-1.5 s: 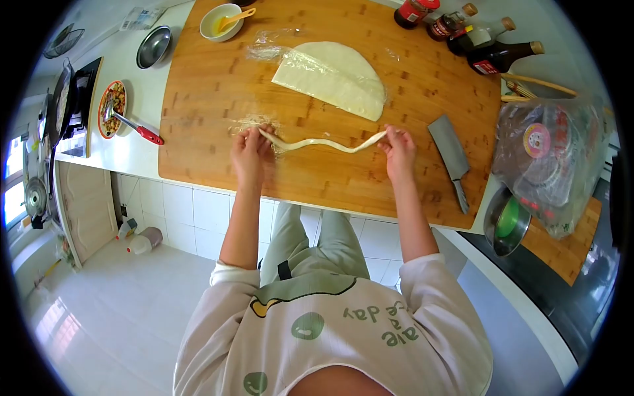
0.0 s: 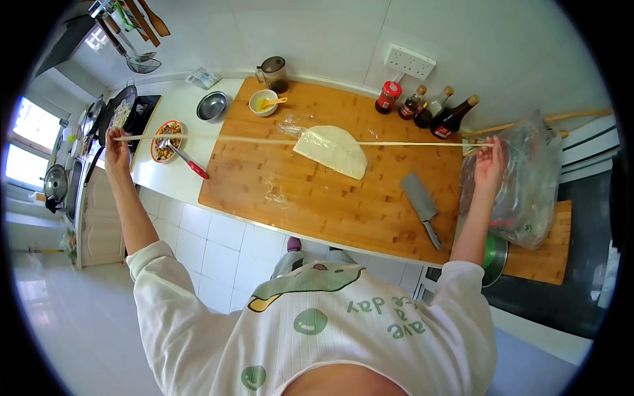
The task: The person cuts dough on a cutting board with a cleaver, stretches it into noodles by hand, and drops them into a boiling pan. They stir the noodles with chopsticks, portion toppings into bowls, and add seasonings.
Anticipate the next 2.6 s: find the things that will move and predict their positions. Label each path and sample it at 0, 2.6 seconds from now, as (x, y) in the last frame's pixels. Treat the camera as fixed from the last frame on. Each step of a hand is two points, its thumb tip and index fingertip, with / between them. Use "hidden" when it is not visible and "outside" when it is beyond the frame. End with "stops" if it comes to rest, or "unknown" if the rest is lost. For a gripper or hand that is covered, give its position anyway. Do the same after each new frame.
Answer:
dough noodle strip: (297, 143) (46, 158)
right hand: (498, 147)/(495, 138) (121, 142)/(122, 138)

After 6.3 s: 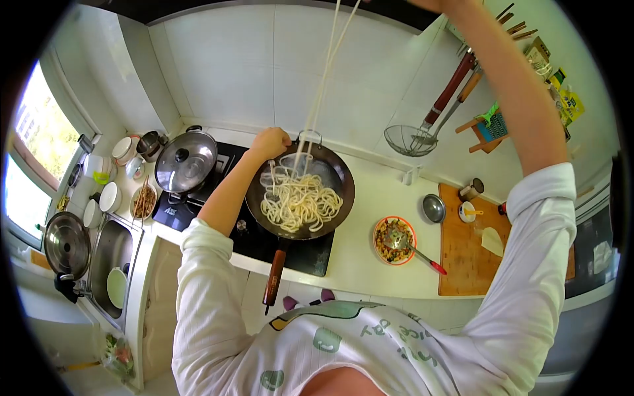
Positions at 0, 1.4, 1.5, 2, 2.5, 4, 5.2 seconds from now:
orange oil brush: (473, 212) (473, 212) (473, 212) (473, 212) (473, 212) (494, 243) (512, 251)

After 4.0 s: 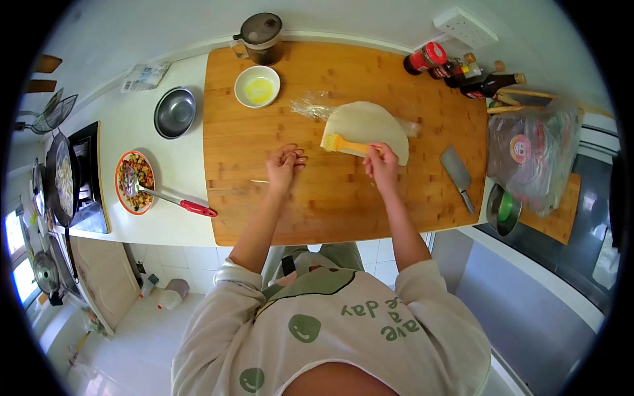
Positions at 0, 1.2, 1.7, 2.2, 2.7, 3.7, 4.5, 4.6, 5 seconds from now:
dough noodle strip: hidden hidden hidden hidden hidden hidden (359, 165) (362, 172) (373, 170)
steel cleaver: (458, 175) (458, 175) (458, 175) (452, 164) (451, 163) (347, 145) (353, 152) (362, 164) (388, 155)
orange oil brush: (349, 146) (429, 161) (289, 88) (272, 88) stops
left hand: (293, 152)/(296, 147) (401, 182)/(397, 157) (321, 166)/(301, 145) (357, 175)/(347, 152) (397, 189)/(391, 171) (370, 173)/(361, 160) (369, 176)/(361, 165) (372, 186)/(363, 175) (398, 184)/(392, 171)
right hand: (373, 147)/(370, 145) (447, 171)/(443, 169) (319, 87)/(316, 86) (451, 177)/(457, 162) (463, 190)/(464, 180) (386, 162)/(387, 159) (384, 164)/(385, 161) (391, 171)/(392, 168) (421, 169)/(422, 165)

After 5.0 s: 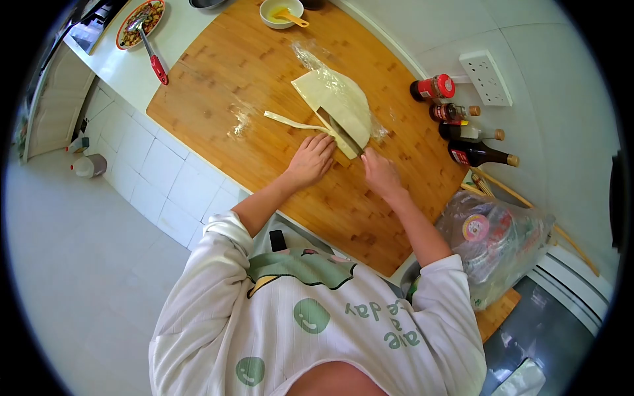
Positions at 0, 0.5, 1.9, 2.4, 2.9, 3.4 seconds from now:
dough noodle strip: (317, 128) (318, 129) (318, 133) (322, 135) (318, 132) (262, 146)
steel cleaver: (342, 134) (347, 142) (405, 208) stops
left hand: (332, 160)/(334, 143) (333, 164)/(337, 146) (273, 126)/(273, 110) (288, 121)/(287, 119) (221, 97)/(226, 101) (62, 111)/(67, 101)
right hand: (364, 157)/(367, 157) (369, 165)/(372, 165) (396, 228)/(408, 226) (343, 170)/(349, 168) (394, 170)/(394, 166) (467, 194)/(464, 189)

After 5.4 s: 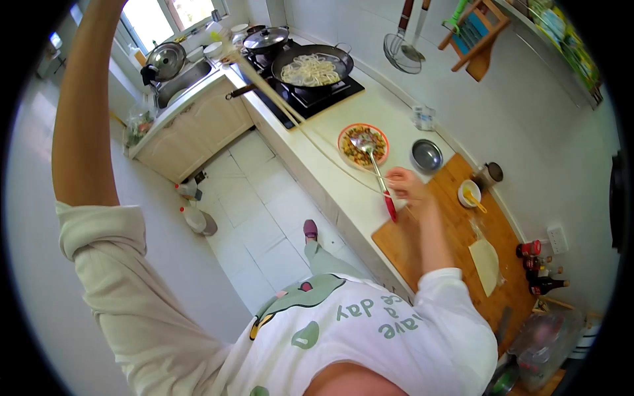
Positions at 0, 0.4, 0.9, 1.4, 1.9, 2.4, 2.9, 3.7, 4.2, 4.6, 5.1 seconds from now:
dough noodle strip: hidden (287, 29) (291, 31) outside outside outside (303, 24) (298, 56) hidden hidden hidden
pair of wooden chopsticks: hidden hidden (229, 51) (229, 51) (229, 51) (229, 51) (229, 51) (229, 51) (306, 80) (404, 138) (501, 229)

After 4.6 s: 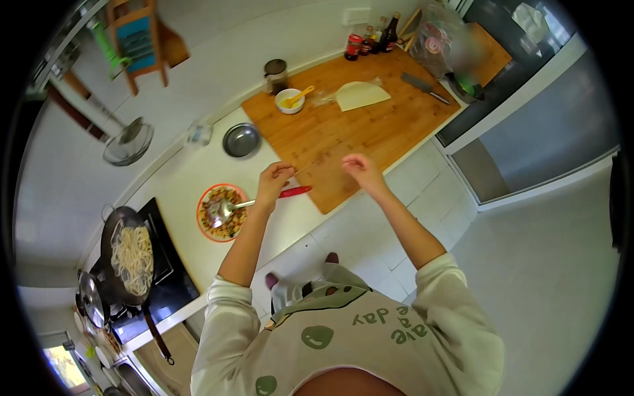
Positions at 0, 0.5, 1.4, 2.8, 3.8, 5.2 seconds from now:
pair of wooden chopsticks: (218, 164) (327, 72) hidden hidden hidden hidden
left hand: (289, 169)/(289, 166) (342, 90)/(339, 86) (351, 103)/(348, 97) (359, 99)/(348, 83) (358, 212)/(334, 207) (115, 358)/(114, 361)
right hand: (342, 165)/(341, 161) (398, 91)/(397, 88) (394, 90)/(392, 88) (374, 94)/(363, 79) (312, 219)/(296, 238) (111, 337)/(109, 334)

